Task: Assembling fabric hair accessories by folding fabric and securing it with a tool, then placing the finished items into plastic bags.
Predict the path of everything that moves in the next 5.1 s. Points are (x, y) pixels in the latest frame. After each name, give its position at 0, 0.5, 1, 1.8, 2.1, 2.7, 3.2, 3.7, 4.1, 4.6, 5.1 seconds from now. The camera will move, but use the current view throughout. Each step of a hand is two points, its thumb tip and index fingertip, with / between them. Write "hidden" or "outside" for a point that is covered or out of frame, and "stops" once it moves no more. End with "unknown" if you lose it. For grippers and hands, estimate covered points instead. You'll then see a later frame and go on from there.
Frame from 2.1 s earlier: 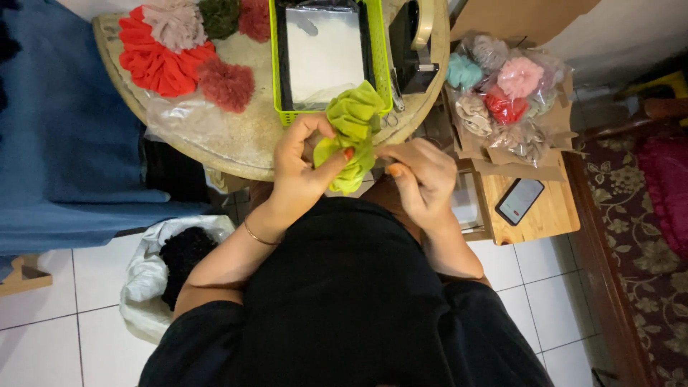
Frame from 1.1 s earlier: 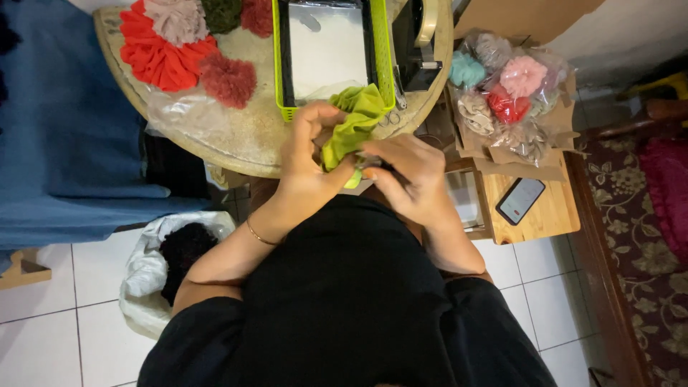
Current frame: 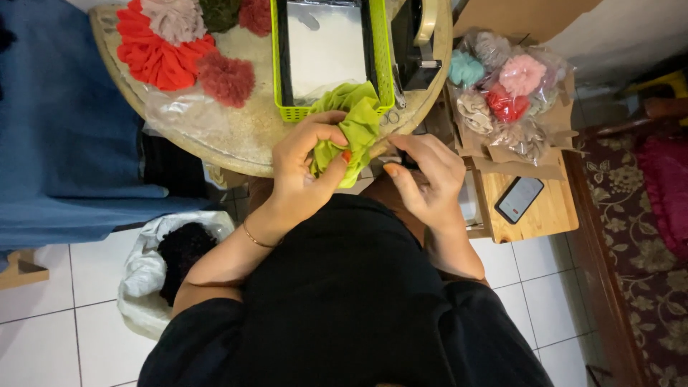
small black thread snips: (400, 160) (396, 157) (402, 154) (412, 149) (404, 157) (394, 156) (398, 159) (391, 158) (388, 156) (387, 155) (406, 159)
left hand: (347, 149)/(347, 141) (356, 157)/(356, 151) (341, 147)/(345, 140) (340, 147)/(345, 147) (340, 153)/(343, 155) (347, 162)/(354, 168) (346, 163)/(349, 170) (351, 168)/(354, 175) (351, 168)/(353, 173) (352, 166)/(353, 171) (345, 158)/(347, 162)
right hand: (388, 161)/(389, 133) (364, 152)/(372, 140) (420, 140)/(412, 141) (402, 152)/(386, 136) (399, 159)/(385, 148) (397, 153)/(380, 154) (402, 157)/(386, 152) (397, 154)/(384, 168) (396, 149)/(393, 167) (393, 151)/(379, 151) (409, 160)/(392, 139)

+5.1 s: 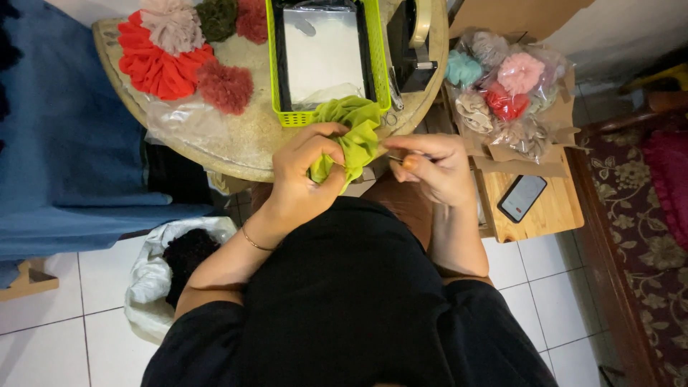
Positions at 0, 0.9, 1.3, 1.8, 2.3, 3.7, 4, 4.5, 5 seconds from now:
lime green fabric scrunchie: (347, 138) (344, 146) (342, 149) (347, 151) (349, 152) (352, 138) (349, 139) (339, 128) (344, 130)
small black thread snips: (402, 159) (388, 171) (379, 167) (368, 162) (367, 163) (409, 140) (402, 173) (400, 167) (384, 178)
left hand: (341, 160)/(342, 163) (339, 157)/(339, 156) (339, 153)/(337, 150) (346, 155)/(344, 152) (348, 154)/(347, 152) (353, 170)/(363, 165) (353, 156)/(352, 150) (350, 154)/(343, 122) (343, 147)/(320, 115)
right hand: (405, 160)/(387, 140) (380, 176)/(371, 146) (376, 168)/(381, 151) (371, 160)/(373, 148) (372, 160)/(371, 149) (381, 136)/(395, 121) (365, 172)/(368, 170) (369, 175)/(393, 137) (348, 177)/(358, 166)

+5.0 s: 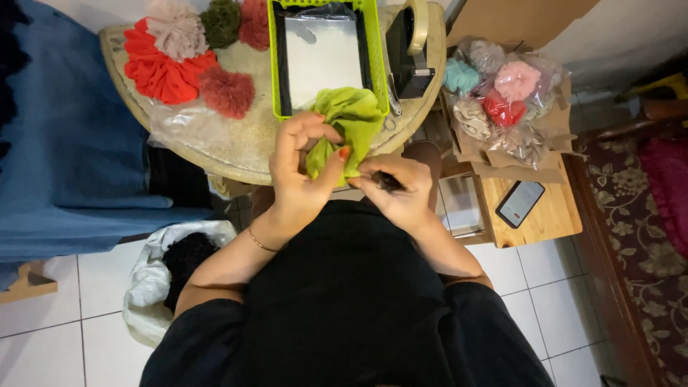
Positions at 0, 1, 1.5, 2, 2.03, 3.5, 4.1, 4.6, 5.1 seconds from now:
lime green fabric scrunchie: (345, 133) (346, 141) (346, 152) (314, 125) (315, 125) (322, 137) (309, 128) stops
small black thread snips: (384, 181) (390, 164) (386, 186) (361, 171) (356, 169) (371, 171) (377, 161) (362, 164) (359, 162)
left hand: (344, 149)/(323, 118) (341, 154)/(294, 96) (322, 158)/(301, 97) (326, 150)/(267, 114) (327, 150)/(268, 115) (324, 154)/(259, 104) (325, 155)/(269, 132) (332, 164)/(314, 180) (334, 164)/(324, 178)
right hand: (349, 179)/(359, 169) (383, 170)/(373, 145) (382, 195)/(375, 171) (346, 171)/(343, 147) (343, 168)/(339, 147) (357, 174)/(353, 159) (369, 167)/(361, 142) (356, 163)/(348, 141) (356, 161)/(347, 142)

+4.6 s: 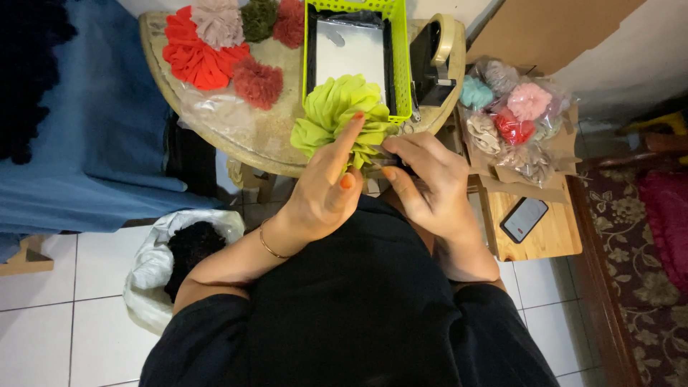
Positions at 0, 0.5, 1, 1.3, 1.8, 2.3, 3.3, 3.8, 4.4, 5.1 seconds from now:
lime green fabric scrunchie: (342, 121) (347, 123) (351, 123) (353, 123) (356, 125) (359, 124) (364, 130) (388, 145) (383, 163) (384, 166)
small black thread snips: (392, 161) (390, 159) (394, 162) (398, 164) (399, 162) (390, 154) (438, 165) (435, 166) (432, 167) (427, 123)
left hand: (360, 161)/(355, 169) (362, 160)/(364, 168) (363, 162)/(370, 170) (363, 160)/(372, 168) (365, 163)/(380, 176) (367, 160)/(381, 167) (372, 168)/(383, 168) (382, 185)/(391, 192) (370, 175)/(304, 98) (377, 179)/(357, 94)
right hand: (387, 160)/(381, 138) (386, 158)/(379, 139) (392, 165)/(388, 147) (397, 164)/(391, 145) (398, 163)/(391, 143) (388, 156)/(387, 138) (401, 163)/(411, 146) (454, 141)/(448, 145) (389, 168)/(407, 129) (403, 115)/(397, 115)

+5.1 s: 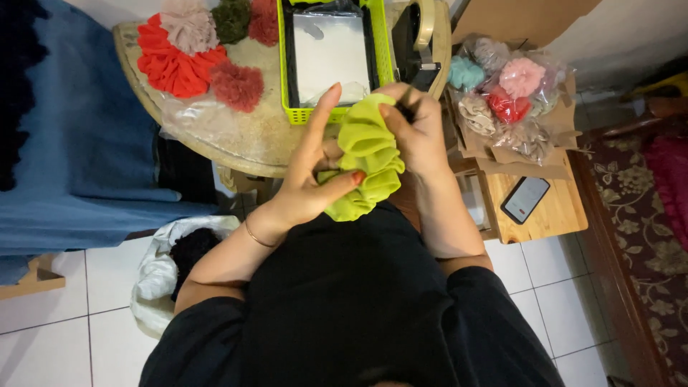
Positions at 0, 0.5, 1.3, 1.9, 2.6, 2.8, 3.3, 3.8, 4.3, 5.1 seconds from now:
lime green fabric scrunchie: (363, 159) (362, 144) (364, 163) (356, 147) (349, 145) (349, 142) (362, 147) (359, 152) (353, 145) (356, 151)
small black thread snips: (405, 112) (407, 166) (409, 148) (412, 149) (410, 167) (404, 176) (389, 187) (389, 166) (371, 177) (402, 149)
left hand: (356, 173)/(327, 88) (357, 160)/(350, 104) (367, 170)/(343, 90) (361, 168)/(364, 108) (354, 163)/(339, 96) (353, 162)/(335, 94) (358, 167)/(332, 89) (365, 165)/(341, 94) (362, 173)/(313, 89) (362, 165)/(329, 87)
right hand: (380, 105)/(374, 105) (373, 165)/(375, 148) (387, 141)/(367, 128) (417, 156)/(395, 122) (396, 172)/(392, 150) (391, 178)/(385, 155) (373, 181)/(367, 167) (389, 168)/(377, 142) (362, 183)/(363, 160) (396, 150)/(381, 130)

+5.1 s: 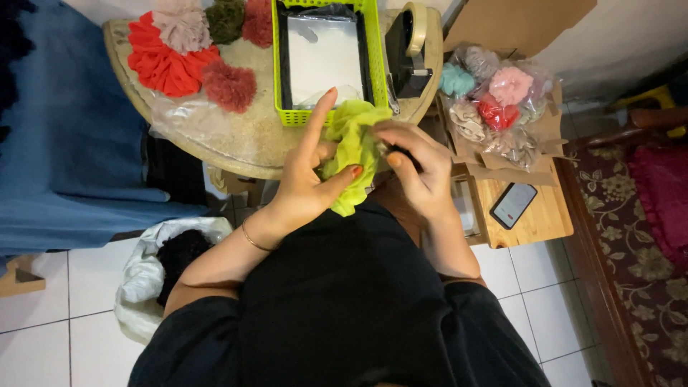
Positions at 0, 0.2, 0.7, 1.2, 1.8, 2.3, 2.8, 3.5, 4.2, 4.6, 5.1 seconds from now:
lime green fabric scrunchie: (353, 154) (352, 148) (355, 140) (357, 152) (355, 152) (355, 143) (355, 143) (348, 136) (354, 133) (352, 133) (350, 127)
small black thread snips: (398, 153) (388, 165) (375, 190) (393, 181) (397, 162) (384, 181) (380, 199) (373, 171) (346, 203) (382, 178) (378, 186)
left hand: (358, 168)/(328, 90) (355, 164)/(320, 87) (361, 181)/(324, 90) (351, 168)/(330, 103) (356, 165)/(363, 123) (355, 164)/(328, 91) (349, 159)/(322, 94) (351, 158)/(327, 102) (347, 164)/(326, 92) (349, 164)/(322, 95) (350, 172)/(315, 96)
right hand: (392, 153)/(377, 133) (385, 169)/(375, 153) (368, 196)/(364, 174) (394, 188)/(371, 170) (390, 166)/(383, 144) (381, 183)/(370, 157) (384, 205)/(362, 184) (380, 173)/(370, 159) (352, 206)/(340, 188) (385, 180)/(373, 161) (374, 193)/(364, 166)

